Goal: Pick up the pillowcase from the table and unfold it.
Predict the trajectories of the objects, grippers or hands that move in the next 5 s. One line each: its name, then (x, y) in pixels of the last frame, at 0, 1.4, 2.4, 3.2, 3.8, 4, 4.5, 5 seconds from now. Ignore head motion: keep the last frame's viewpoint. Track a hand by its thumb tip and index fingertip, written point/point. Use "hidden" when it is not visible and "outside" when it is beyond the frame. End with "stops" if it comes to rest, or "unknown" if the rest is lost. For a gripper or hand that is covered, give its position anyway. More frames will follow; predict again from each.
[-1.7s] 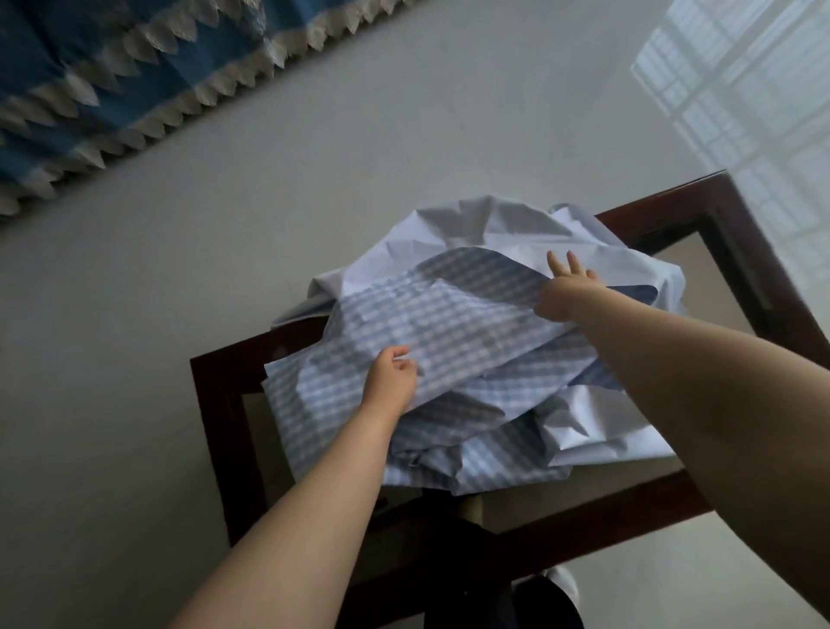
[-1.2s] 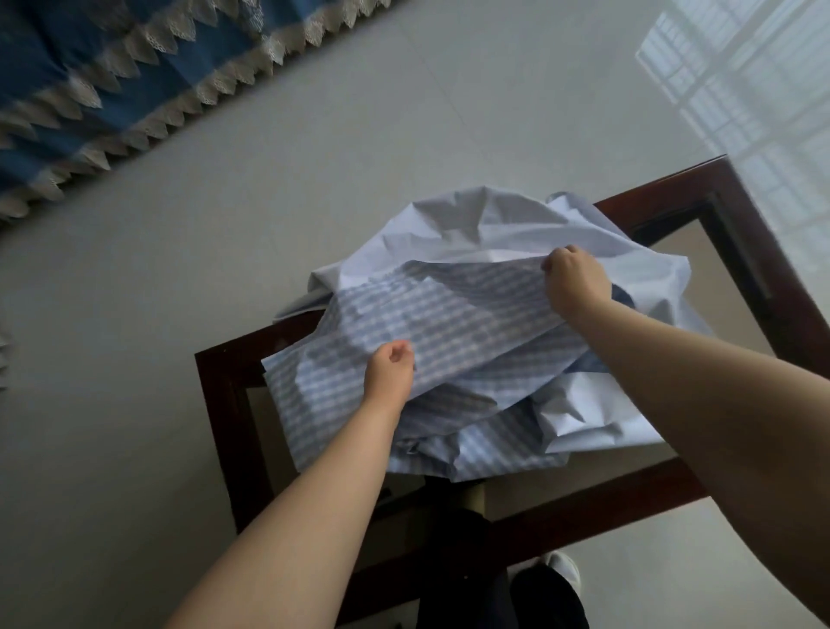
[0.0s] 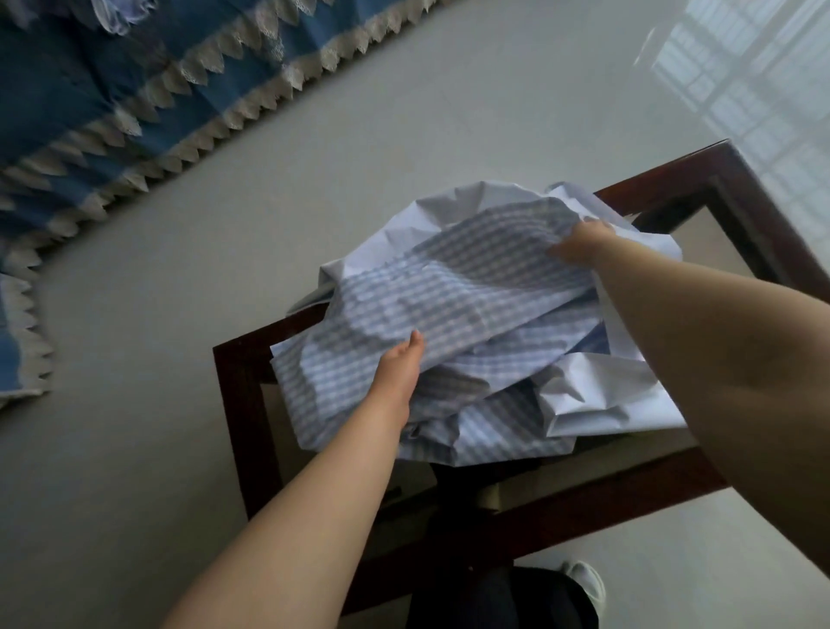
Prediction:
blue gingham pillowcase: (480, 324) (627, 503) outside outside (669, 589) (651, 615) outside hidden
left hand: (418, 328)/(417, 345) outside/(471, 612) outside outside outside outside outside unknown
right hand: (544, 245)/(565, 216) outside outside outside outside outside outside unknown

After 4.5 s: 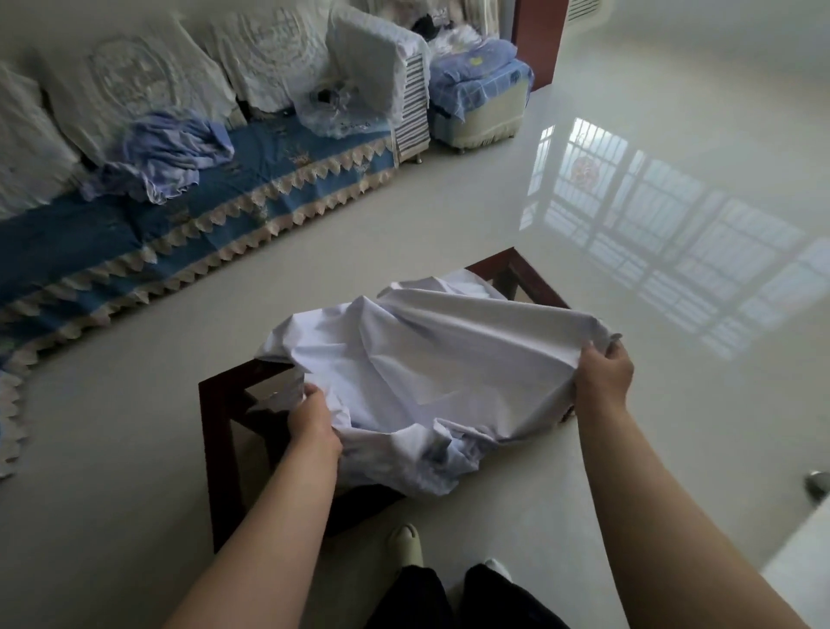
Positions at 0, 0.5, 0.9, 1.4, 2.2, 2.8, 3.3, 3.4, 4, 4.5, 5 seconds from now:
blue gingham pillowcase: (434, 374) (556, 393) (689, 463) outside outside outside outside outside outside outside (571, 589)
left hand: (316, 383)/(325, 390) (606, 297)/(625, 298) outside/(829, 442) outside outside (741, 477)/(828, 538) (656, 453)/(728, 504) (631, 409)/(696, 445) (749, 594)/(739, 475) (681, 521)/(726, 550) (608, 432)/(646, 438)
right hand: (590, 344)/(588, 340) (805, 392)/outside outside outside outside (737, 595)/(784, 605) (661, 589)/(677, 579) (656, 587)/(679, 574) (689, 531)/(681, 529) (724, 558)/(761, 565) (788, 554)/(781, 544)

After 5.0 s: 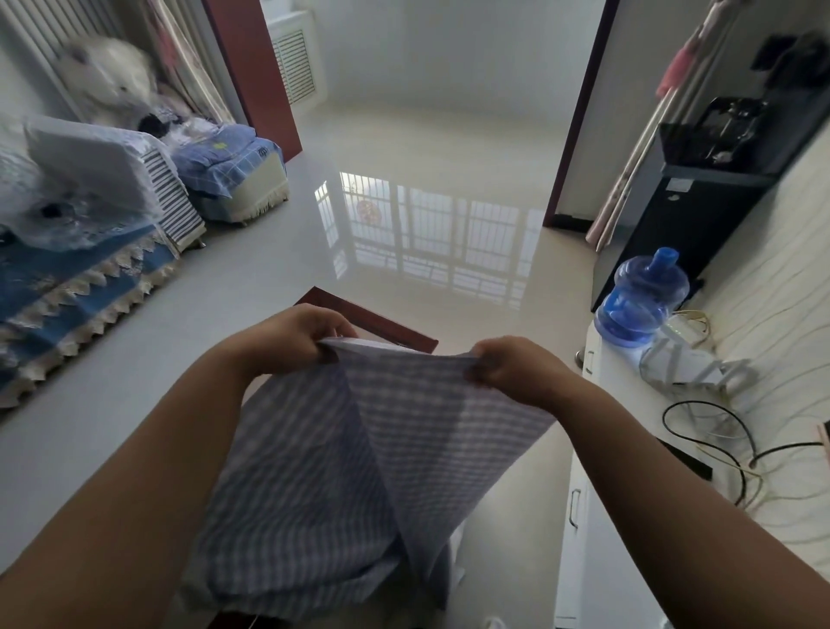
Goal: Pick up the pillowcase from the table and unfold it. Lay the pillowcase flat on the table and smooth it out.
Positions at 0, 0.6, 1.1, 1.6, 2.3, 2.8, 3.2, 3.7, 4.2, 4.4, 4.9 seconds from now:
blue gingham pillowcase: (363, 473) (405, 490) (412, 461) (401, 477) (403, 478) (420, 465) (425, 455) (458, 435) (471, 424) (496, 416) (489, 399)
left hand: (343, 358)/(360, 348) (421, 376)/(417, 372) (394, 336)/(399, 368) (427, 347)/(441, 357) (442, 338)/(442, 334) (411, 402)/(407, 403) (403, 397)/(404, 394) (404, 428)/(394, 430) (381, 358)/(373, 360) (396, 365)/(385, 370) (361, 278)/(373, 286)
right hand: (462, 374)/(461, 372) (407, 360)/(420, 368) (482, 317)/(478, 319) (414, 338)/(426, 331) (430, 320)/(436, 324) (469, 279)/(465, 284) (503, 257)/(498, 259) (551, 222)/(550, 222) (631, 193)/(625, 187) (648, 168)/(641, 166) (697, 188)/(691, 183)

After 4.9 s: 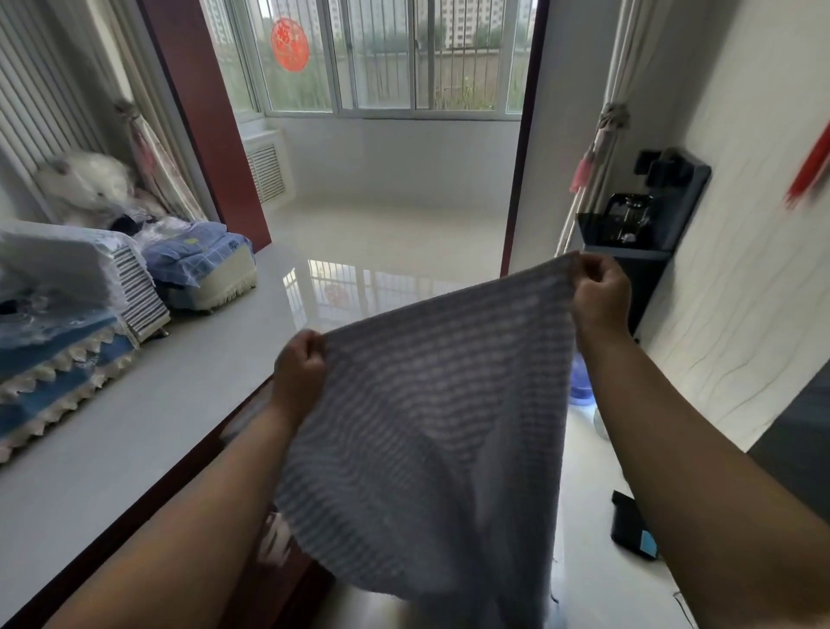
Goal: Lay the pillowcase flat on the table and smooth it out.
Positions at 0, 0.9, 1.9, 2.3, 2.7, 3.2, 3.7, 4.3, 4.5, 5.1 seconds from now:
blue gingham pillowcase: (434, 447) (457, 443) (474, 419) (452, 420) (436, 434) (413, 402) (398, 388) (373, 409) (360, 416) (388, 422)
left hand: (318, 348)/(329, 354) (398, 338)/(386, 291) (468, 276)/(436, 311) (433, 347)/(420, 361) (369, 403)/(364, 395) (304, 313)/(311, 319) (310, 263)/(304, 265) (256, 265)/(256, 272) (259, 266)/(258, 277) (311, 281)/(314, 294)
right hand: (571, 265)/(568, 261) (521, 266)/(512, 259) (521, 244)/(521, 240) (531, 223)/(527, 221) (545, 230)/(540, 228) (555, 235)/(553, 232) (582, 188)/(582, 183) (486, 227)/(488, 225) (479, 255)/(481, 252) (546, 280)/(543, 280)

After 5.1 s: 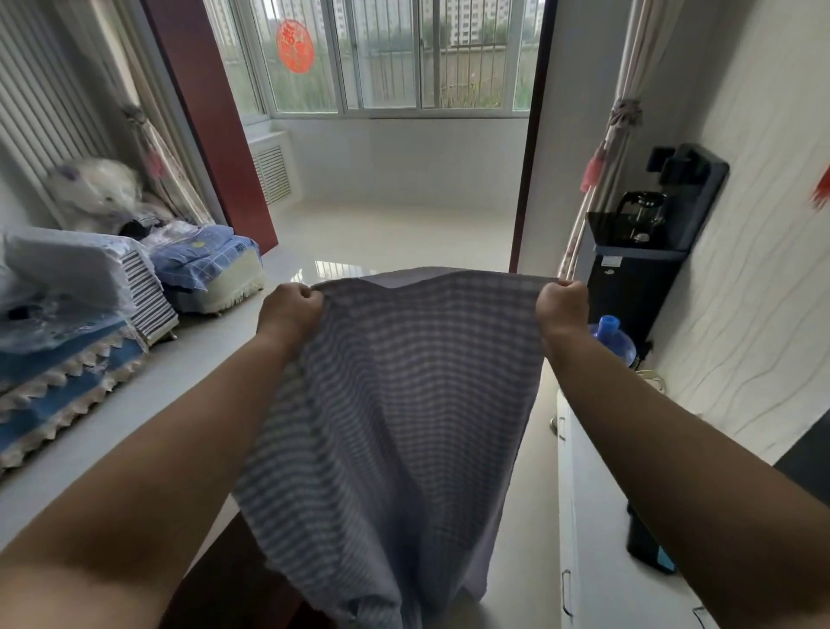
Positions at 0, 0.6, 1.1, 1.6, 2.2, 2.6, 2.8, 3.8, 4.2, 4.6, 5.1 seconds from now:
blue gingham pillowcase: (396, 441) (398, 449) (413, 465) (423, 489) (466, 450) (464, 421) (456, 420) (479, 464) (489, 491) (471, 465) (490, 486)
left hand: (314, 294)/(318, 308) (323, 337)/(320, 351) (412, 304)/(408, 326) (430, 337)/(433, 352) (430, 410)/(415, 388) (332, 366)/(306, 373) (334, 343)/(340, 357) (354, 416)/(337, 428) (390, 343)/(385, 355) (359, 307)/(366, 334) (339, 447)/(328, 438)
right hand: (560, 291)/(557, 290) (577, 294)/(570, 277) (442, 313)/(442, 314) (426, 357)/(424, 357) (498, 280)/(489, 277) (522, 251)/(517, 246) (544, 253)/(537, 245) (607, 280)/(602, 274) (570, 288)/(569, 287) (624, 289)/(620, 290) (594, 304)/(594, 303)

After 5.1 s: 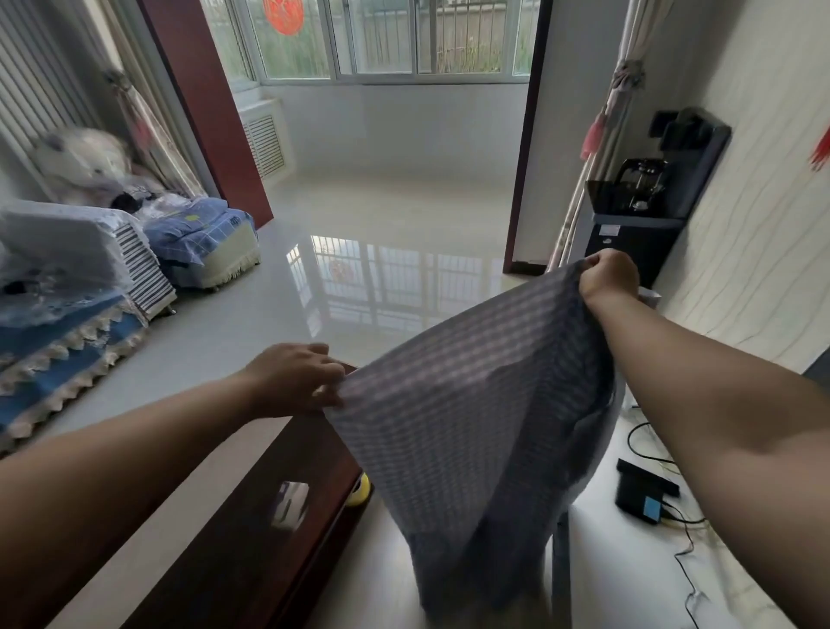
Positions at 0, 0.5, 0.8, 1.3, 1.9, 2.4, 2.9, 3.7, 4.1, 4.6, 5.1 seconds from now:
blue gingham pillowcase: (486, 434) (489, 439) (472, 432) (470, 429) (460, 356) (451, 365) (453, 364) (441, 410) (440, 428) (437, 429) (435, 419)
left hand: (342, 399)/(331, 392) (329, 434)/(355, 430) (311, 427)/(296, 426) (293, 359)/(296, 360) (241, 226)/(219, 225) (261, 208)/(257, 216) (338, 210)/(330, 213) (426, 252)/(443, 258) (422, 262)/(445, 257) (415, 257)/(439, 267) (415, 248)/(426, 263)
right hand: (589, 262)/(590, 263) (592, 277)/(591, 277) (582, 284)/(580, 285) (609, 295)/(610, 293) (610, 175)/(612, 171) (638, 209)/(634, 201) (614, 208)/(612, 210) (436, 244)/(436, 244) (432, 260)/(432, 254) (435, 264)/(423, 260) (441, 226)/(400, 287)

